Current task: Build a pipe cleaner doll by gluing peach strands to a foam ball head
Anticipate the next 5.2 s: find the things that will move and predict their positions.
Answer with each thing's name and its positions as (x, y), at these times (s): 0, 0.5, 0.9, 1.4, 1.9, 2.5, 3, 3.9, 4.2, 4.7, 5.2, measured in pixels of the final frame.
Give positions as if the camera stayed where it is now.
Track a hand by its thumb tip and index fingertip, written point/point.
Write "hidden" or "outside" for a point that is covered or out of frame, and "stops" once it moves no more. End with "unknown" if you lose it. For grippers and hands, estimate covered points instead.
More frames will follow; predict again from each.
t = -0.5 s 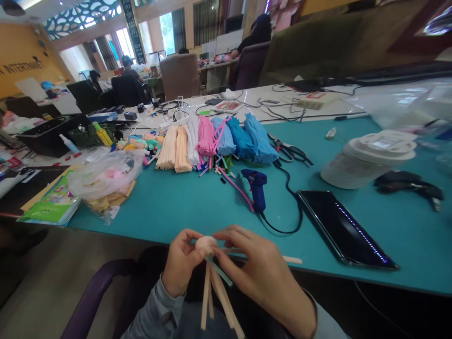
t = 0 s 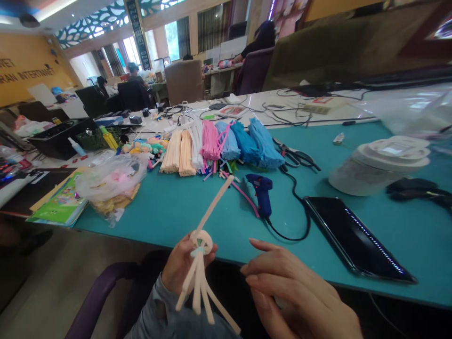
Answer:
peach pipe cleaner doll: (200, 256) (198, 255) (199, 257) (184, 245) (191, 234) (198, 222) stops
blue hot glue gun: (262, 191) (262, 191) (262, 191) (262, 191) (265, 187) (251, 209) (233, 226) stops
left hand: (195, 236)/(200, 235) (192, 239)/(198, 235) (193, 245)/(198, 235) (179, 231)/(186, 221) (188, 223)/(190, 216) (192, 211)/(191, 210) stops
right hand: (258, 279)/(247, 292) (243, 258)/(235, 266) (239, 254)/(232, 262) (274, 204)/(271, 207) (252, 193)/(260, 198) (239, 216)/(239, 219) (224, 231)/(234, 238) stops

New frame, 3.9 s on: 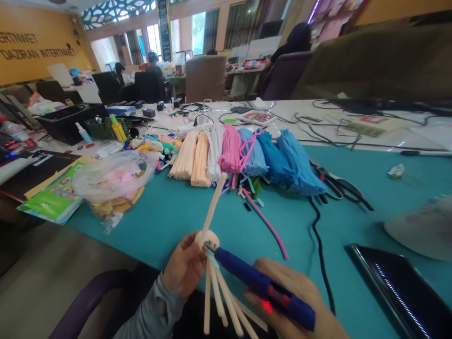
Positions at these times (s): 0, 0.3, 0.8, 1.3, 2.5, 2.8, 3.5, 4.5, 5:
blue hot glue gun: (263, 286) (263, 287) (264, 288) (263, 289) (273, 286) stops
right hand: (243, 282)/(259, 296) (243, 284)/(260, 298) (244, 282)/(260, 297) (243, 281)/(261, 297) (251, 280)/(272, 299) (251, 280)/(272, 300) (250, 283)/(265, 294) (248, 278)/(271, 299) (248, 283)/(268, 298)

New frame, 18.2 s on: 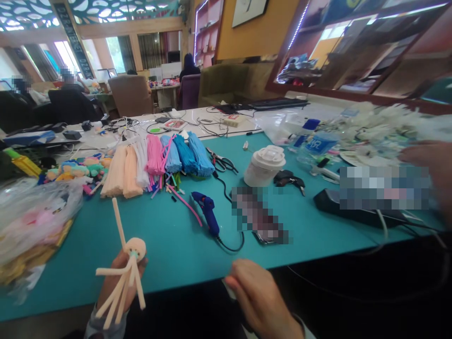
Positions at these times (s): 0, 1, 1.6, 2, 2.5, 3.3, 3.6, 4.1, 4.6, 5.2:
peach pipe cleaner doll: (133, 261) (161, 267) (165, 266) (173, 270) (180, 269) (178, 270) (180, 272) (180, 277) (180, 277) (181, 271)
left hand: (129, 252)/(129, 245) (153, 258)/(152, 247) (160, 254)/(159, 247) (170, 259)/(169, 252) (168, 259)/(175, 250) (174, 265)/(176, 252) (174, 266)/(176, 256) (175, 269)/(177, 260) (175, 269)/(176, 260) (175, 274)/(175, 248)
right hand: (228, 273)/(236, 296) (180, 259)/(171, 251) (184, 248)/(178, 246) (178, 257)/(176, 255) (183, 244)/(184, 253) (183, 247)/(184, 256) (183, 249)/(184, 259) (185, 254)/(185, 266) (185, 256)/(186, 267) (187, 248)/(187, 258)

